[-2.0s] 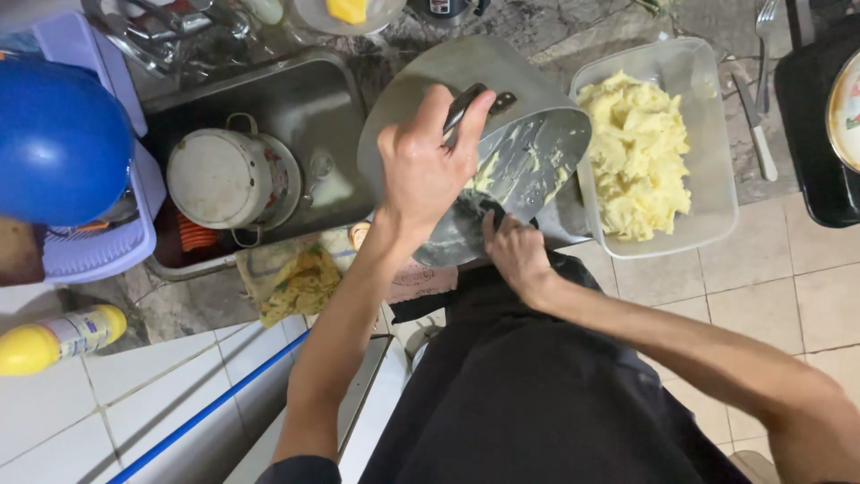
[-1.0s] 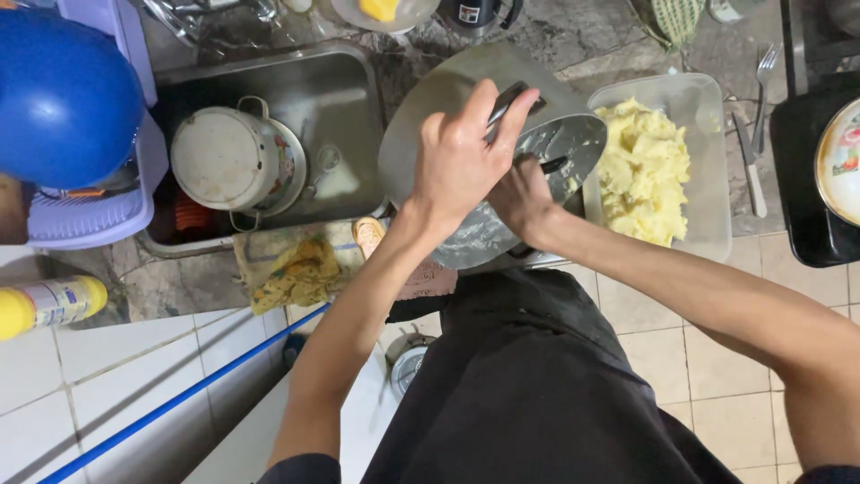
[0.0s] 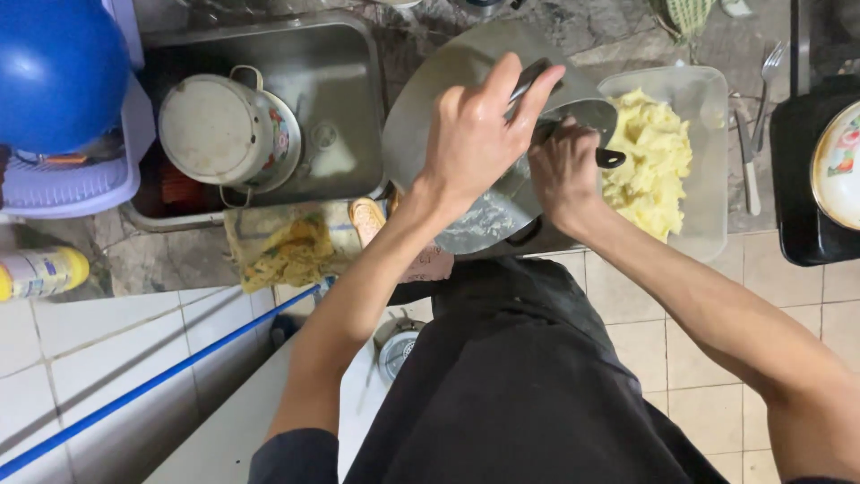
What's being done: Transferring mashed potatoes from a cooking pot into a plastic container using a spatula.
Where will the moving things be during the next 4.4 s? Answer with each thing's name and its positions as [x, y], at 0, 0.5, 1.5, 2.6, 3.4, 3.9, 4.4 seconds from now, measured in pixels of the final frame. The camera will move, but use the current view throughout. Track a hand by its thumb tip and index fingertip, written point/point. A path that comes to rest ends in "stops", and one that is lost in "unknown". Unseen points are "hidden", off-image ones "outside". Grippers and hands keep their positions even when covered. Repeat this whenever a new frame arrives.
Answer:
large aluminum cooking pot: [494, 132] [496, 135] [509, 135] [569, 116] [550, 90] [548, 80] [541, 108]
black plastic spatula: [564, 145] [556, 164] [559, 158] [525, 209] [608, 137] [592, 154] [555, 212]
left hand: [549, 90]/[516, 100] [541, 98]/[537, 89] [546, 104]/[539, 99] [557, 108]/[519, 141] [573, 106]/[520, 151] [584, 105]/[528, 145] [569, 94]/[515, 141]
right hand: [539, 175]/[547, 169] [543, 186]/[547, 186] [524, 181]/[525, 173] [542, 209]/[546, 216] [611, 156]/[627, 139] [605, 171]/[611, 162] [570, 229]/[572, 216]

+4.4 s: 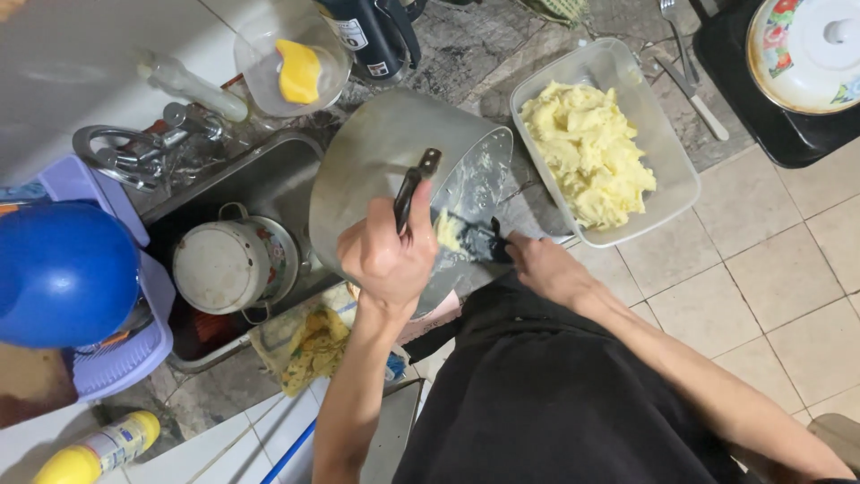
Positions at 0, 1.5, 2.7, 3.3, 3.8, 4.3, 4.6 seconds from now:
large aluminum cooking pot: [411, 199] [418, 217] [394, 230] [390, 226] [387, 219] stops
black plastic spatula: [497, 247] [672, 237] [502, 304] [536, 340] [475, 319] [492, 250] [532, 297]
left hand: [428, 181]/[402, 229] [340, 167]/[335, 180] [265, 204]/[287, 244] [255, 208]/[281, 245] [249, 211]/[282, 251] [258, 211]/[288, 244] [253, 207]/[282, 244]
right hand: [514, 259]/[514, 245] [685, 273]/[694, 238] [541, 333]/[524, 305] [555, 338]/[550, 349] [503, 361]/[488, 317] [511, 266]/[504, 270] [558, 311]/[555, 305]

